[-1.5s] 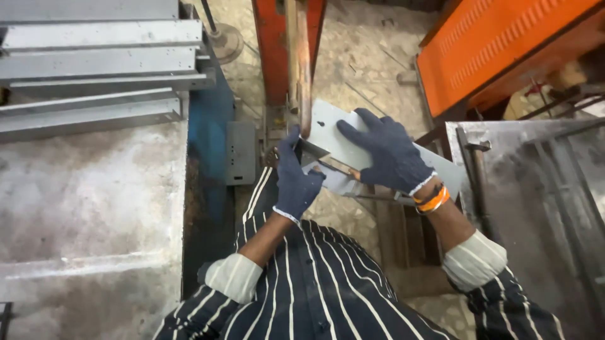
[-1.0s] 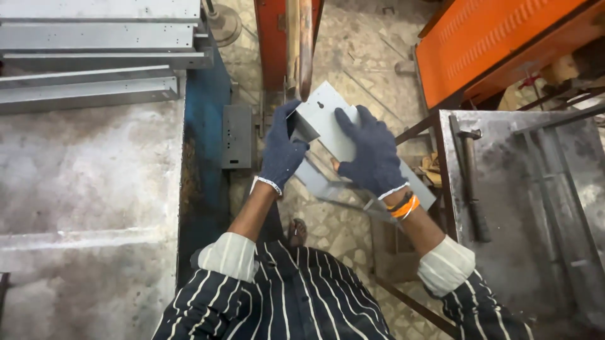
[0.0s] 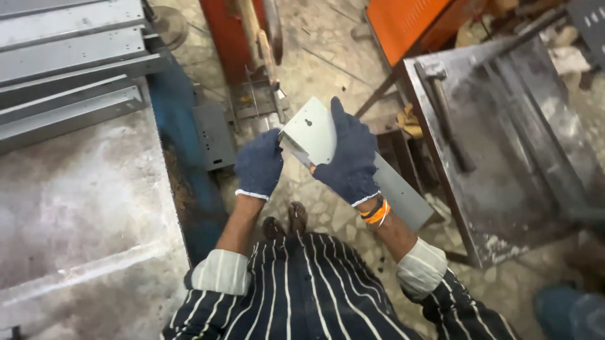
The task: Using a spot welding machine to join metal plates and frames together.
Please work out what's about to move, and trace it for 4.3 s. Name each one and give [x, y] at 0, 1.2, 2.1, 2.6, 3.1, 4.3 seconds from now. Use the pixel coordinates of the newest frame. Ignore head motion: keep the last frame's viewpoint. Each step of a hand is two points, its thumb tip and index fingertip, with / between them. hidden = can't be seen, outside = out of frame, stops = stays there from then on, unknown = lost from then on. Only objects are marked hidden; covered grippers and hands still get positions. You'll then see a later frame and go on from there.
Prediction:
gray sheet-metal frame: [350, 165] [322, 155] [319, 159] [316, 157] [318, 157] [313, 166]
hammer with wooden handle: [439, 96] [444, 94] [444, 95] [448, 113] [448, 116] [451, 89]
small metal strip: hidden [308, 111] [296, 112] [295, 113] [289, 113] [283, 129]
left hand: [277, 149]/[279, 133] [314, 121]/[313, 127] [301, 126]/[299, 132] [298, 126]/[297, 137] [295, 126]/[294, 134] [289, 141]/[289, 147]
right hand: [314, 163]/[341, 95] [439, 118]/[455, 107] [440, 114]/[439, 102] [438, 134]/[442, 109] [433, 140]/[444, 117] [437, 114]/[439, 106]

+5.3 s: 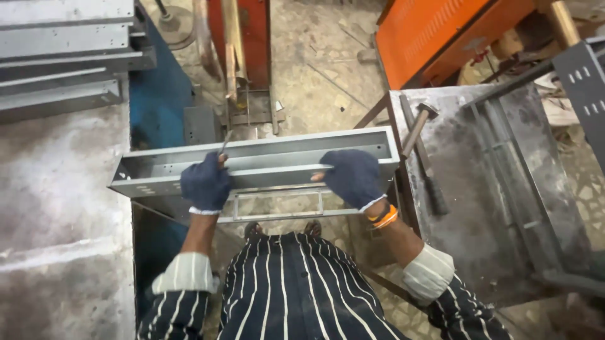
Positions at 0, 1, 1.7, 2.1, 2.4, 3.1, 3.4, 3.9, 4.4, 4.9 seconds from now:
gray sheet-metal frame: [260, 175] [223, 180] [233, 189] [204, 217] [192, 196] [184, 134] [188, 132] [179, 141] [181, 144] [188, 148]
small metal strip: [225, 144] [259, 146] [173, 153] [194, 147] [177, 122] [177, 51] [180, 51] [182, 79] [207, 111] [246, 77]
left hand: [225, 157]/[223, 160] [253, 157]/[247, 163] [163, 158]/[171, 176] [185, 155]/[198, 173] [165, 132]/[186, 157] [167, 56]/[183, 85] [169, 57]/[186, 84] [162, 76]/[181, 101] [187, 114]/[188, 94] [189, 97]/[183, 70]
right hand: [312, 177]/[322, 165] [259, 189]/[258, 181] [270, 195]/[270, 181] [263, 185]/[260, 168] [241, 150]/[241, 130] [214, 114]/[232, 55] [220, 117]/[234, 63] [219, 123]/[239, 68] [218, 117]/[221, 112] [259, 85]/[255, 75]

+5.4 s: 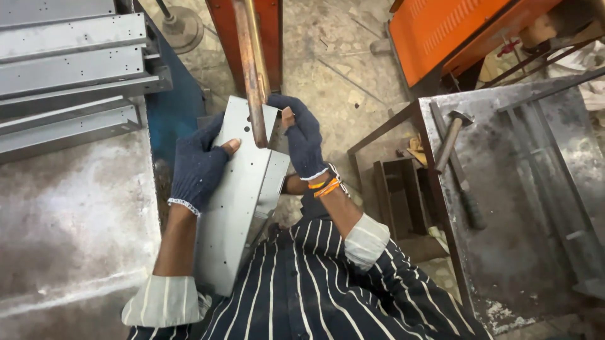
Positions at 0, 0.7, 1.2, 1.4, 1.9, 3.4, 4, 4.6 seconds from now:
gray sheet-metal frame: [238, 194] [242, 192] [237, 192] [232, 188] [237, 189] [235, 191] [226, 196] [230, 191]
small metal strip: [275, 109] [283, 109] [285, 120] [285, 124] [289, 125] [287, 115] stops
right hand: [283, 111]/[273, 104] [284, 113]/[273, 102] [286, 125]/[276, 110] [284, 126]/[277, 112] [288, 128]/[281, 113] [259, 160]/[281, 117] [259, 156]/[282, 121] [262, 151]/[283, 117]

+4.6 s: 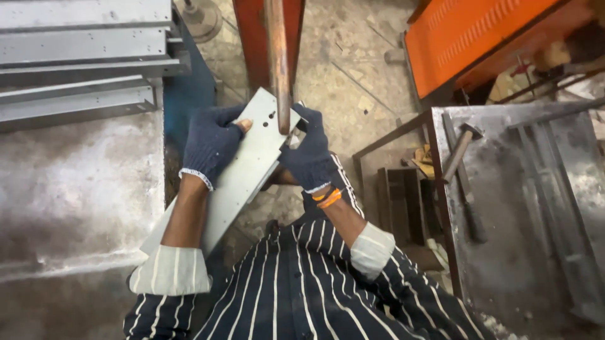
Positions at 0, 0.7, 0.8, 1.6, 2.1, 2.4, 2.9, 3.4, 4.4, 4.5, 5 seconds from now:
gray sheet-metal frame: [234, 178] [233, 179] [231, 173] [198, 170] [197, 163] [206, 180] [223, 228] [245, 241] [331, 256] [335, 259] [308, 260]
small metal strip: [301, 108] hidden hidden [294, 116] [295, 116] [296, 115] [303, 160] [329, 172] [326, 169] [327, 169] [334, 180]
left hand: [247, 120]/[245, 105] [252, 112]/[250, 98] [251, 112]/[250, 99] [250, 109]/[242, 103] [248, 110]/[241, 104] [244, 109]/[239, 110] [247, 143]/[242, 150] [255, 157]/[249, 170] [330, 175]/[322, 175] [333, 177]/[325, 178] [338, 190]/[330, 192]
right hand: [270, 140]/[294, 108] [279, 135]/[300, 96] [287, 139]/[300, 98] [296, 164]/[297, 118] [298, 169]/[295, 124] [297, 163]/[295, 118] [306, 162]/[305, 152] [336, 174]/[338, 173] [374, 203]/[364, 192] [387, 206]/[367, 195] [355, 228]/[357, 205]

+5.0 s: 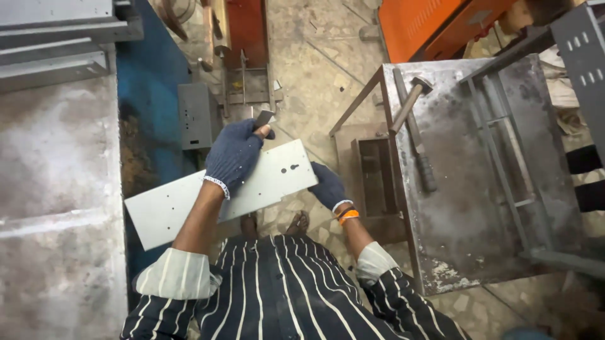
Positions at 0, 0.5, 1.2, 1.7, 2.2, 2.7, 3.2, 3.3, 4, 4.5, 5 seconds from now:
gray sheet-metal frame: [227, 194] [238, 154] [315, 160] [550, 126] outside outside stops
hammer with wooden handle: [408, 105] [408, 105] [408, 105] [408, 105] [408, 105] [408, 105] [438, 98] [442, 96] [432, 109] stops
long flat hand file: [413, 130] [413, 130] [413, 130] [413, 130] [413, 130] [413, 130] [413, 130] [413, 130] [364, 101] [197, 71] [144, 64]
small metal strip: [264, 119] [144, 87] [201, 142] [274, 141] [349, 134] [375, 103] [368, 127] [363, 128] hidden hidden hidden
left hand: [266, 128]/[263, 134] [160, 93]/[170, 100] [205, 143]/[204, 146] [283, 145]/[287, 159] [354, 121]/[358, 137] [383, 106]/[386, 111] [377, 102]/[380, 114] [371, 103]/[373, 113] [208, 97]/[208, 87] [130, 24]/[156, 38] [55, 43]/[88, 53]
right hand: [307, 186]/[309, 164] [283, 168]/[291, 158] [347, 150]/[368, 159] [549, 108]/[573, 126] [604, 115]/outside [500, 116]/[502, 116] [426, 119]/[446, 103] [437, 119]/[452, 105] [352, 140]/[355, 131] [280, 112]/[272, 81] [223, 72]/[226, 56]

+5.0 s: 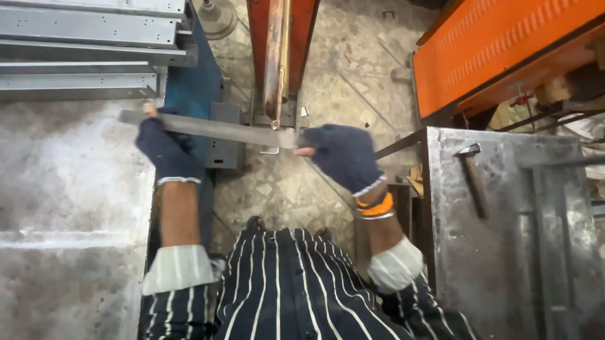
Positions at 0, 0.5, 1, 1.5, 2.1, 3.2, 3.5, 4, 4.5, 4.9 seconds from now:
long flat hand file: [227, 131] [223, 123] [228, 119] [224, 115] [219, 131] [240, 130] [231, 136] [242, 131] [267, 122] [249, 123]
left hand: [150, 107]/[175, 115] [157, 100]/[179, 115] [162, 100]/[181, 119] [162, 98]/[180, 114] [147, 112]/[163, 125] [173, 102]/[180, 123] [169, 115]/[178, 133] [174, 110]/[188, 123] [235, 73]/[244, 79] [193, 92]/[200, 100]
right hand: [304, 151]/[309, 136] [309, 144]/[313, 130] [308, 137]/[314, 123] [301, 128]/[307, 121] [293, 144]/[298, 130] [320, 157]/[325, 143] [306, 156]/[312, 143] [314, 144]/[324, 140] [331, 186]/[325, 171] [330, 167]/[318, 140]

